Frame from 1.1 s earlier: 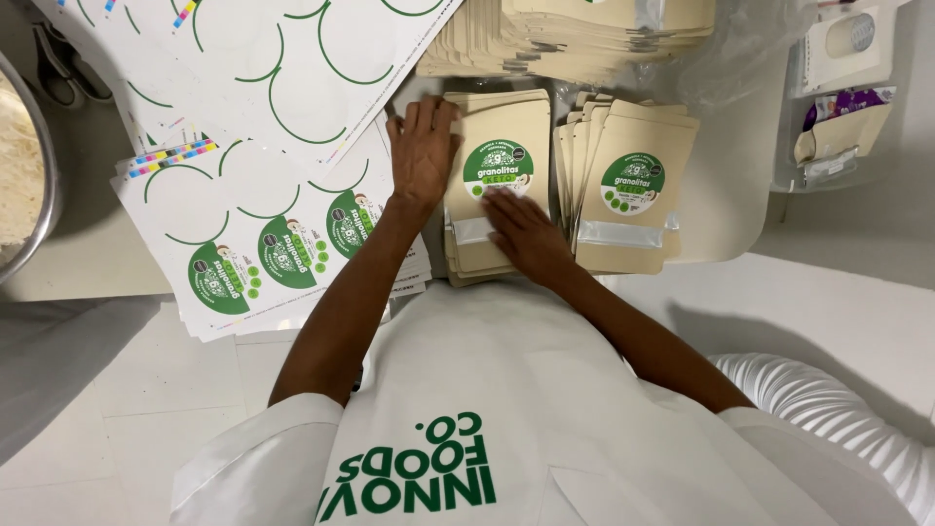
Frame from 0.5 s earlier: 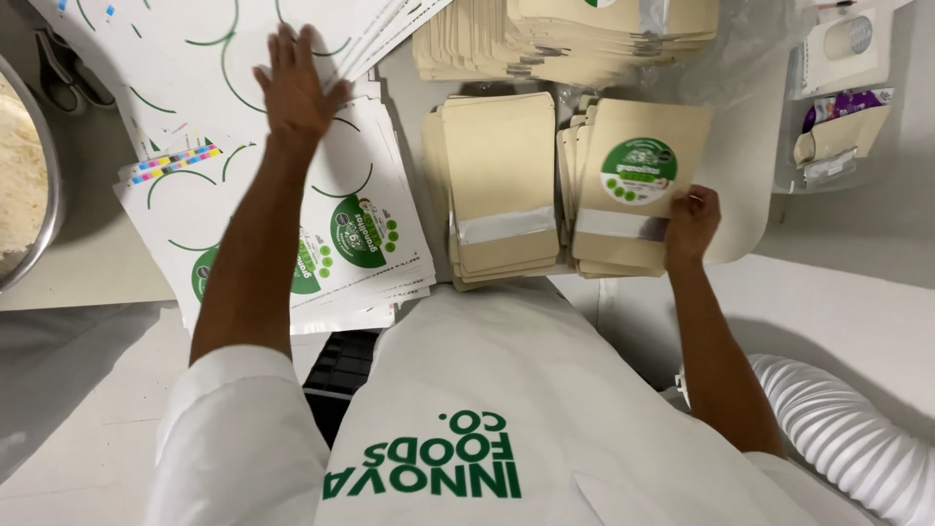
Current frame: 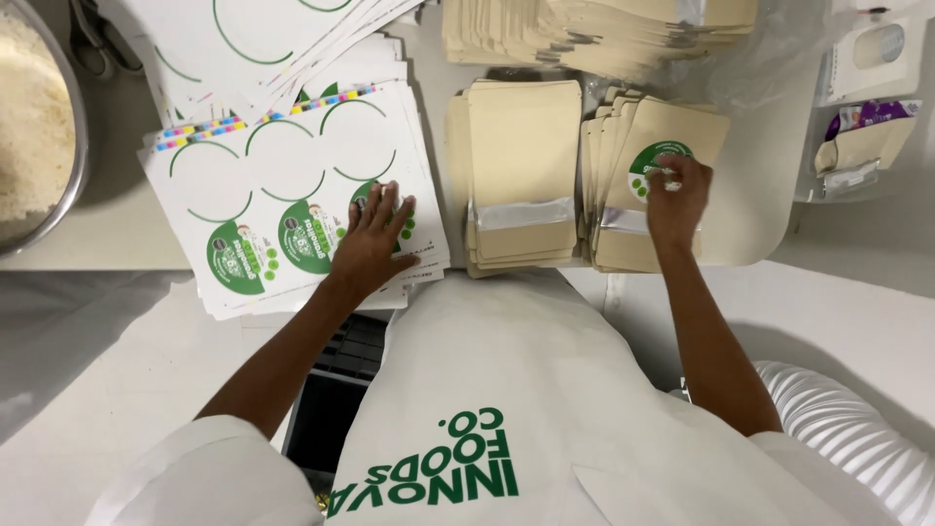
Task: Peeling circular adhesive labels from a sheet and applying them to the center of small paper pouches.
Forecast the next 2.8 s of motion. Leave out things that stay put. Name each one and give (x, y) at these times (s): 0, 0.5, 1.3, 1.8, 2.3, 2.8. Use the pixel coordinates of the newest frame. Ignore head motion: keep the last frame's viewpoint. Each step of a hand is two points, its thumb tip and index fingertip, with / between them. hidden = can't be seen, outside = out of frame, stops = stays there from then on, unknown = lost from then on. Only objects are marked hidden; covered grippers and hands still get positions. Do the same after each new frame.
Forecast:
kraft paper pouch with green label: (660, 183) (647, 196) stops
white label sheet: (292, 202) (299, 226) (391, 199) (404, 187) (412, 163) (387, 125)
round green and white label: (383, 212) (394, 212) (565, 394) (550, 360) stops
round green and white label: (311, 237) (333, 246) (428, 220) (402, 176) (407, 373) (407, 373)
round green and white label: (241, 256) (262, 280) (368, 276) (372, 260) (377, 245) (319, 212)
left hand: (417, 261)/(416, 199) (426, 250)/(417, 224) (525, 452)/(547, 419) (387, 226)/(391, 224) (402, 309)/(403, 287) (312, 235)/(326, 235)
right hand: (659, 175)/(663, 164) (427, 236)/(422, 221) (468, 222)/(475, 214) (462, 226)/(453, 216) (456, 238)/(455, 224) (400, 218)/(402, 181)

